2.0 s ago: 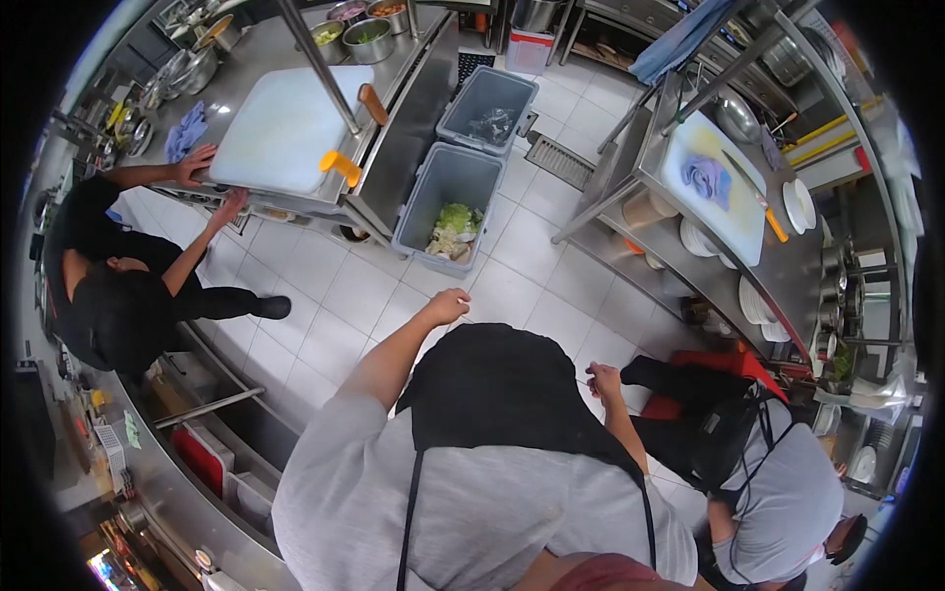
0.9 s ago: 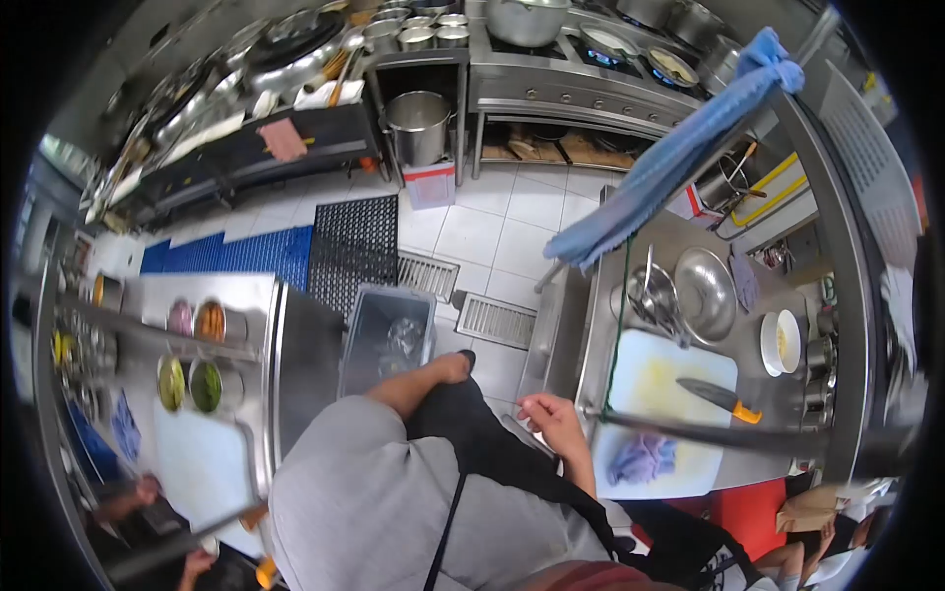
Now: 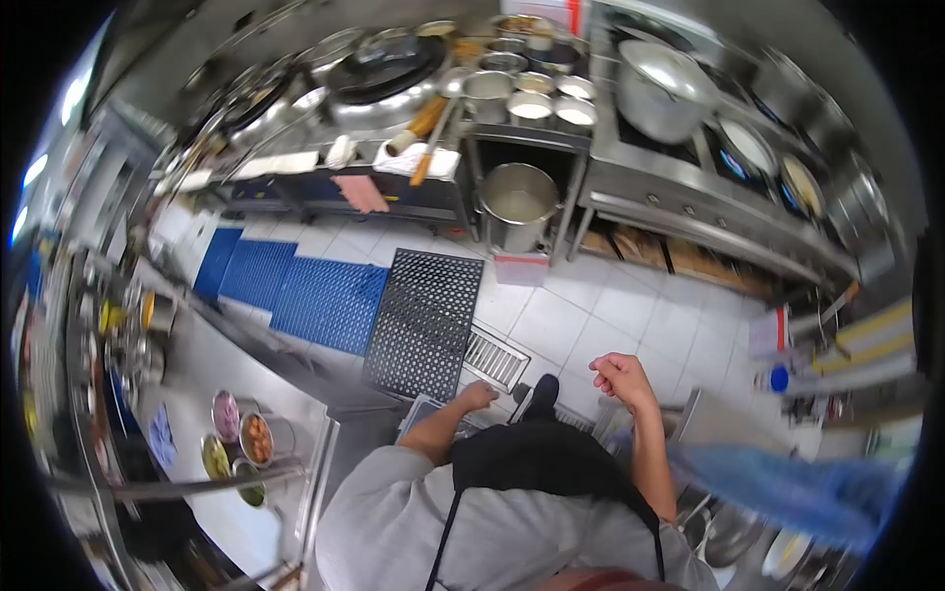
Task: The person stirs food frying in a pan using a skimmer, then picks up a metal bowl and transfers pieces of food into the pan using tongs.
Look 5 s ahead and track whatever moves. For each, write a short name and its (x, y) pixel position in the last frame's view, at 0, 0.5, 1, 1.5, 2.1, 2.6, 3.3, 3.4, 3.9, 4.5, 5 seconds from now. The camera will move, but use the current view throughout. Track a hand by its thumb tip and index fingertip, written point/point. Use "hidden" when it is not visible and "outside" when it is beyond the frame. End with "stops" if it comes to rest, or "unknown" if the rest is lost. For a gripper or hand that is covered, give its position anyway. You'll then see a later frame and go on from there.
left hand: (497, 395)/(490, 398) (451, 355)/(449, 360) (390, 338)/(391, 341) (318, 311)/(316, 305) (276, 307)/(279, 305) (246, 296)/(249, 297) (219, 273)/(221, 273) (216, 269)/(218, 268) (205, 274)/(209, 275) (200, 238)/(204, 239) (182, 241)/(185, 241)
right hand: (597, 362)/(593, 371) (504, 302)/(509, 316) (407, 270)/(414, 279) (313, 265)/(322, 265) (273, 254)/(280, 254) (244, 237)/(251, 240) (283, 233)/(288, 237) (278, 232)/(282, 237) (257, 225)/(260, 230) (252, 240)/(255, 235) (262, 194)/(267, 196)

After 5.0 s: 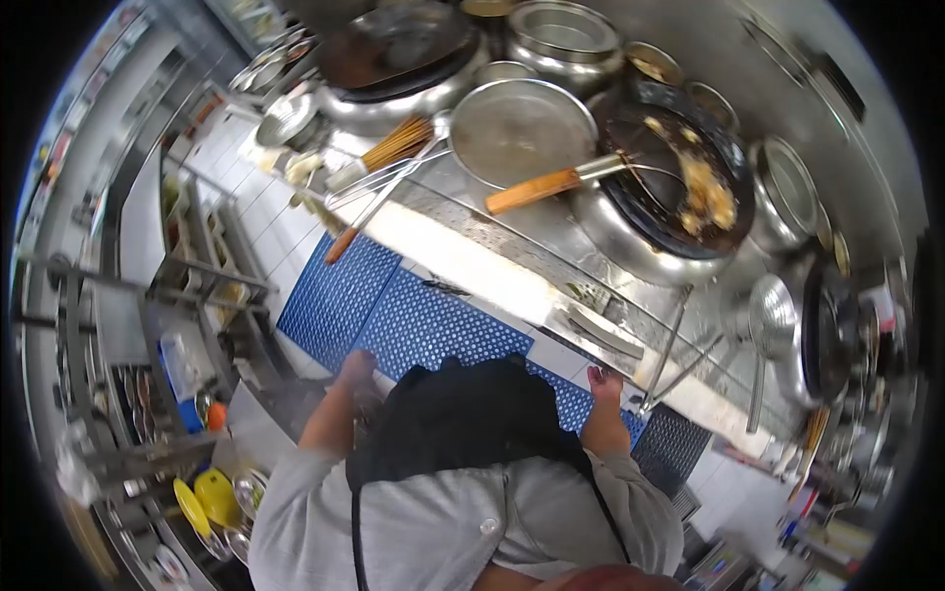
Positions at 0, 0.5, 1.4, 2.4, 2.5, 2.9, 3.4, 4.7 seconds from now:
left hand: (371, 364)/(373, 359) (398, 357)/(400, 349) (354, 275)/(347, 285) (351, 272)/(350, 279) (353, 274)/(350, 280) (343, 278)/(339, 280) (353, 271)/(350, 277) (339, 280)/(337, 283)
right hand: (614, 364)/(611, 360) (630, 360)/(623, 350) (496, 221)/(492, 221) (633, 249)/(663, 226) (643, 251)/(676, 224) (703, 255)/(723, 248) (669, 213)/(670, 214) (687, 238)/(704, 233)

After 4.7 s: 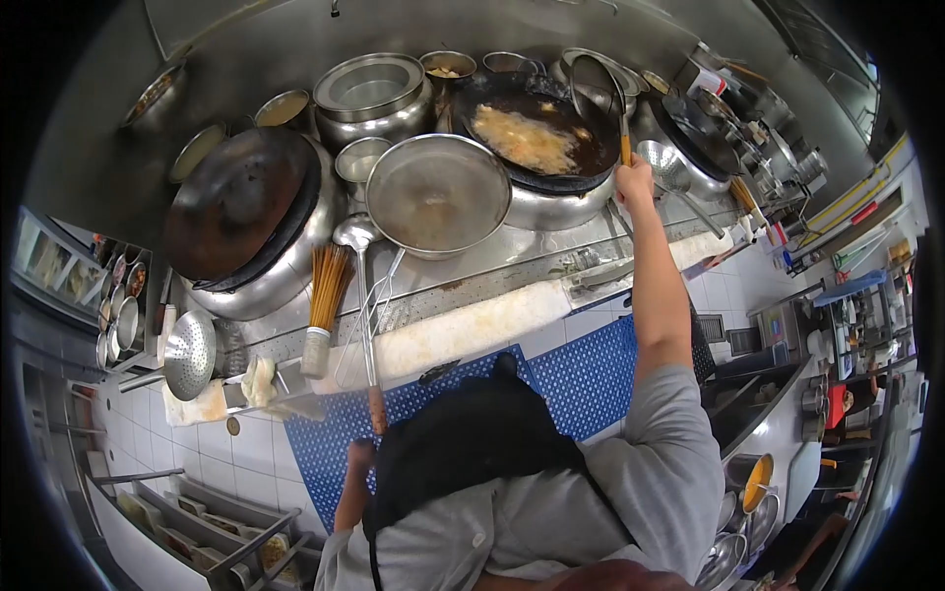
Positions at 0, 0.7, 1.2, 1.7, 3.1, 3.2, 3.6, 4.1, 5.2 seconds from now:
left hand: (374, 445)/(374, 449) (376, 436)/(378, 439) (377, 431)/(375, 432) (386, 432)/(388, 437) (382, 425)/(375, 426) (383, 421)/(377, 422) (386, 412)/(379, 412) (381, 423)/(373, 421) (381, 418)/(373, 417)
right hand: (621, 171)/(623, 158) (591, 167)/(586, 157) (611, 175)/(607, 163) (572, 91)/(566, 77) (624, 212)/(624, 176) (619, 222)/(622, 188) (606, 227)/(611, 196) (593, 178)/(595, 181) (617, 175)/(624, 157)

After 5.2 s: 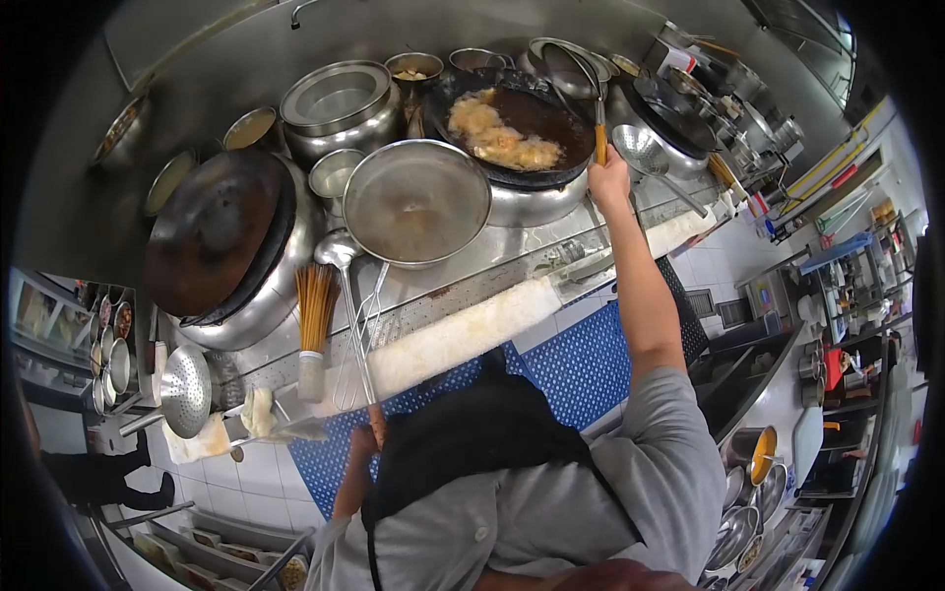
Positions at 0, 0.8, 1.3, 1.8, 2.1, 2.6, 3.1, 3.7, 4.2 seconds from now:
left hand: (383, 431)/(376, 431) (386, 437)/(381, 442) (384, 428)/(377, 428) (383, 436)/(377, 436) (386, 425)/(380, 425) (386, 425)/(387, 429) (407, 464)/(410, 470) (381, 426)/(379, 428) (383, 435)/(375, 435)
right hand: (597, 167)/(603, 148) (578, 154)/(575, 156) (534, 198)/(535, 187) (549, 185)/(545, 185) (560, 174)/(553, 175) (488, 71)/(486, 62) (491, 81)/(492, 59) (561, 158)/(561, 130) (607, 194)/(598, 161)

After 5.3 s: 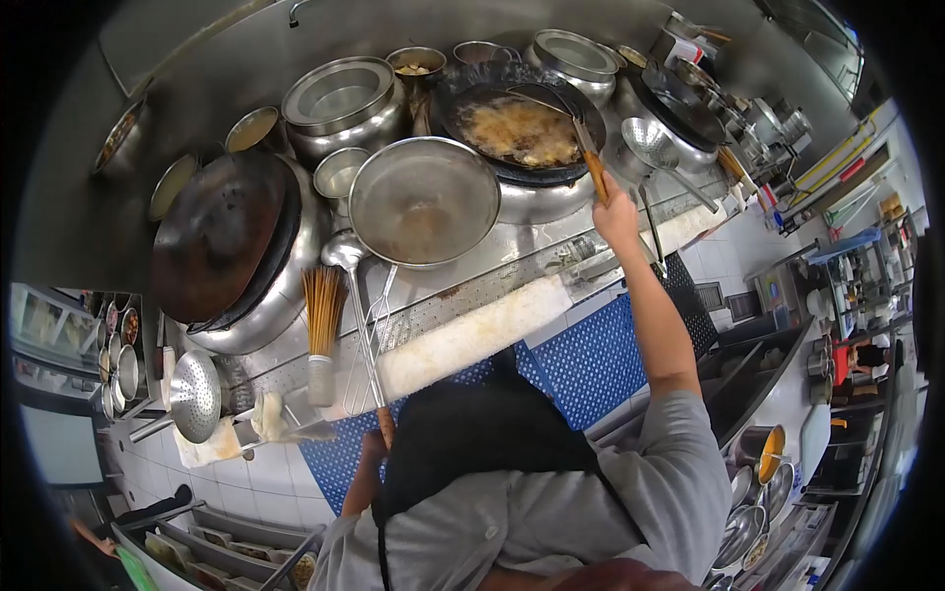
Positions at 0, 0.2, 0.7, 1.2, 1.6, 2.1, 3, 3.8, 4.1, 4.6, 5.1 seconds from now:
wire skimmer with wooden handle: (574, 118) (574, 118) (574, 118) (574, 118) (574, 118) (574, 118) (574, 118) (574, 118) (574, 118) (574, 118) (585, 157)
large round mesh strainer: (424, 201) (424, 201) (424, 201) (424, 201) (424, 201) (424, 201) (424, 201) (424, 201) (421, 198) (394, 173) (395, 173)
left hand: (393, 435)/(385, 435) (393, 429)/(385, 427) (393, 439)/(387, 438) (389, 428)/(381, 428) (387, 433)/(380, 434) (389, 429)/(384, 430) (406, 421)/(410, 415) (423, 313)/(428, 303) (446, 256)/(453, 255) (408, 251)/(415, 247) (512, 271)/(505, 225)
right hand: (602, 201)/(605, 170) (576, 211)/(586, 180) (571, 206)/(574, 173) (620, 231)/(619, 199) (631, 231)/(630, 197) (491, 264)/(523, 231) (498, 271)/(503, 253) (529, 296)/(522, 292) (596, 334)/(587, 331) (618, 353)/(609, 351) (594, 345)/(587, 343)

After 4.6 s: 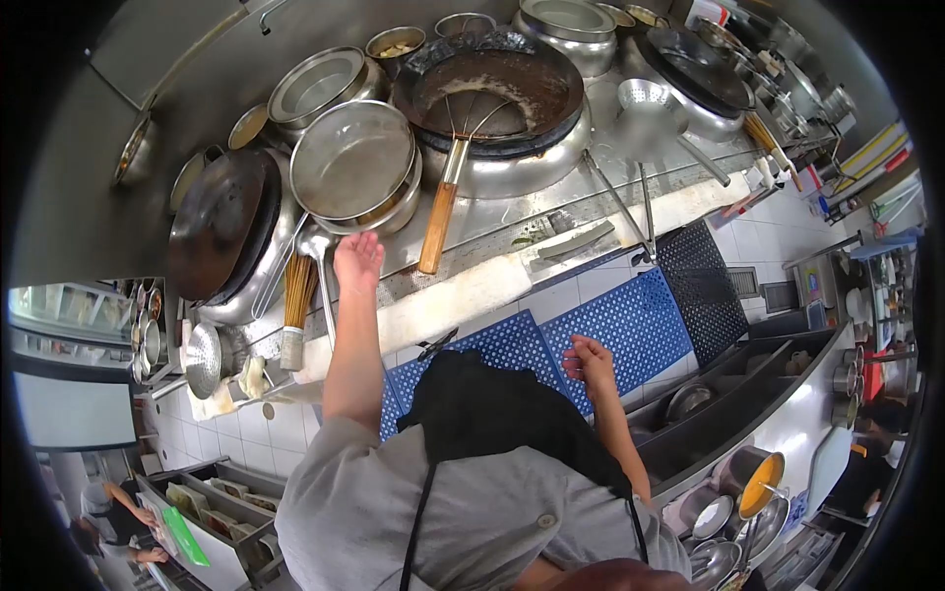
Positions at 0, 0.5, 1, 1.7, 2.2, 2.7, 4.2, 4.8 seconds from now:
metal bowl of raw pale meat pieces: hidden hidden (605, 575) (605, 575) (626, 539) (588, 350) (477, 192) (481, 197)
long metal tongs: (632, 207) (632, 207) (632, 207) (632, 207) (632, 207) (632, 207) (610, 191) (597, 232)
left hand: (353, 234)/(361, 229) (444, 251)/(431, 205) (427, 245)/(426, 207) (590, 413)/(617, 402) (590, 398)/(613, 386) (559, 312)/(559, 312) (461, 234)/(459, 225) (470, 236)/(469, 233)
right hand: (579, 343)/(572, 340) (546, 332)/(542, 328) (558, 370)/(555, 364) (603, 553)/(595, 530) (600, 555)/(604, 556) (630, 353)/(644, 363) (645, 245)/(649, 215) (636, 265)/(636, 237)

